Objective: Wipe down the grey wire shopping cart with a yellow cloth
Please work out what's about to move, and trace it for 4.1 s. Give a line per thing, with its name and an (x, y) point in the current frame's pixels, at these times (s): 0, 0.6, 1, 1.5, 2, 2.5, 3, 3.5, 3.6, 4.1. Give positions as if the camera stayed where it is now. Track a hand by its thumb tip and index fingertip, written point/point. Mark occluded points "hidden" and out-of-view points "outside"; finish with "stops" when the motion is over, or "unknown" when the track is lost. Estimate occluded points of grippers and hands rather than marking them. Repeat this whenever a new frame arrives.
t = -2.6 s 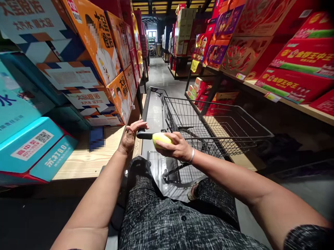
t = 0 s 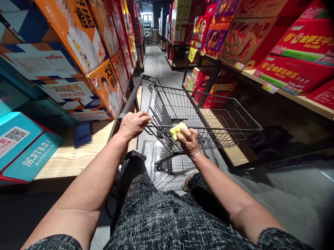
grey wire shopping cart: (192, 124) (192, 122) (188, 120) (186, 119) (180, 117) (177, 115) (180, 117) (177, 117) stops
yellow cloth: (178, 130) (159, 139) (176, 144) (205, 124) (192, 126) (176, 143) (166, 133) (169, 132) (176, 127) (183, 144)
left hand: (150, 120)/(151, 119) (151, 120)/(152, 118) (150, 116)/(148, 118) (172, 131)/(172, 123) (161, 120)/(158, 122) (158, 120)/(153, 120) (158, 122)/(154, 120) stops
right hand: (179, 136)/(175, 133) (162, 145)/(156, 142) (181, 147)/(174, 145) (208, 130)/(203, 125) (195, 132)/(190, 124) (177, 144)/(173, 144) (171, 138)/(167, 137) (176, 137)/(174, 124) (181, 132)/(179, 120) (185, 145)/(180, 144)

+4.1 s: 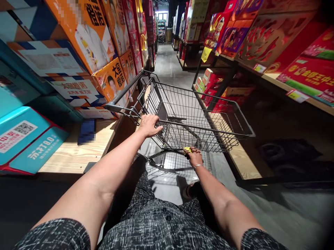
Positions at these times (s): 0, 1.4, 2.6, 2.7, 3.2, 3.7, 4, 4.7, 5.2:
grey wire shopping cart: (180, 122) (180, 117) (178, 117) (179, 117) (181, 114) (183, 110) stops
yellow cloth: (187, 150) (180, 123) (239, 133) (244, 135) (209, 133) (199, 149) (209, 134) (207, 144) (220, 147)
left hand: (162, 126)/(158, 123) (174, 130)/(176, 126) (179, 128)/(180, 126) (181, 129)/(183, 127) (180, 125)/(182, 123) (180, 117)/(175, 117) (183, 122)/(181, 114) (202, 127)/(202, 123) (199, 130)/(200, 127)
right hand: (189, 151)/(184, 150) (186, 126)/(181, 123) (237, 141)/(237, 131) (238, 143)/(245, 134) (209, 141)/(206, 134) (200, 153)/(197, 149) (214, 141)/(208, 134) (211, 152)/(205, 145) (219, 154)/(215, 147)

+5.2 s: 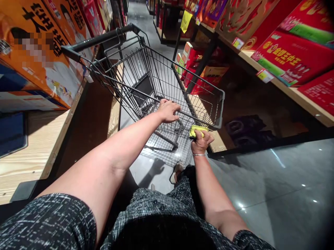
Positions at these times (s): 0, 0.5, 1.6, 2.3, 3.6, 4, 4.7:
grey wire shopping cart: (159, 92) (161, 95) (159, 102) (163, 101) (171, 100) stops
yellow cloth: (197, 131) (200, 141) (196, 151) hidden (165, 156) (182, 142) (185, 138)
left hand: (178, 117)/(178, 114) (178, 118)/(176, 114) (167, 121)/(160, 121) (178, 151)/(174, 143) (165, 140)/(165, 135) (169, 138)/(173, 134) (158, 135)/(160, 131)
right hand: (196, 139)/(193, 132) (203, 147)/(202, 139) (202, 161)/(194, 151) unknown

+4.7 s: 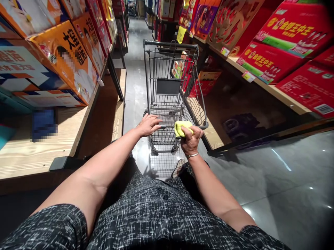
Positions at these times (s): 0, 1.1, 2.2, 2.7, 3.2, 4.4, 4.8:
grey wire shopping cart: (170, 96) (169, 97) (166, 96) (163, 96) (162, 96) (156, 93) (155, 92)
yellow cloth: (183, 128) (180, 131) (164, 126) (173, 131) (162, 142) (158, 137) (164, 119)
left hand: (160, 126)/(162, 123) (161, 126)/(156, 124) (150, 122)/(149, 123) (143, 121)/(142, 122) (156, 126)/(158, 126) (156, 125)/(158, 126) (157, 127)/(155, 126)
right hand: (183, 135)/(178, 129) (182, 136)/(176, 131) (167, 132)/(160, 126) (177, 135)/(170, 130) (162, 147)/(157, 145) (162, 144)/(157, 136) (169, 128)/(162, 119)

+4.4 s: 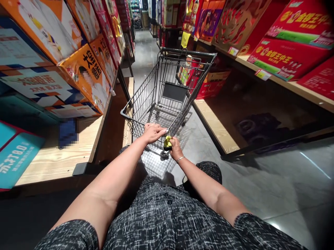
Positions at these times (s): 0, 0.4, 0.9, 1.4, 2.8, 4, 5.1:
grey wire shopping cart: (164, 99) (163, 98) (162, 99) (165, 102) (174, 105) (174, 104) (170, 105)
yellow cloth: (168, 142) (173, 124) (181, 105) (174, 114) (159, 125) (154, 133) (191, 106)
left hand: (166, 131)/(167, 131) (166, 133)/(164, 131) (169, 134)/(167, 132) (162, 136)/(162, 133) (144, 129)/(146, 130) (138, 120)/(143, 129) (139, 117)/(142, 123)
right hand: (172, 149)/(167, 141) (178, 133)/(172, 124) (183, 104)/(180, 106) (178, 117)/(174, 115) (161, 131)/(155, 127) (158, 137)/(152, 136) (192, 117)/(190, 105)

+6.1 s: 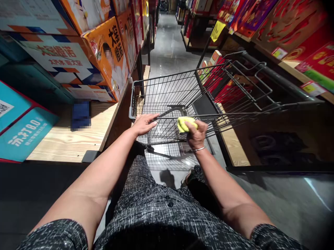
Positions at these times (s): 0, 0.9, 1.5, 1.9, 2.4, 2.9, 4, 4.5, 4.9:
grey wire shopping cart: (193, 104) (193, 103) (192, 105) (190, 107) (192, 106) (188, 109) (191, 107) stops
yellow cloth: (185, 124) (200, 121) (174, 140) (208, 123) (176, 141) (233, 117) (198, 131) (189, 138) hidden
left hand: (156, 123)/(160, 115) (154, 119)/(154, 117) (170, 124)/(172, 116) (164, 120)/(164, 116) (164, 120)/(164, 116) (167, 121)/(169, 112) (180, 126)/(186, 117) stops
right hand: (187, 128)/(183, 122) (202, 128)/(198, 120) (178, 142)/(172, 141) (212, 129)/(207, 122) (179, 144)/(174, 141) (235, 128)/(235, 115) (202, 139)/(197, 131) (196, 145)/(191, 138) unknown

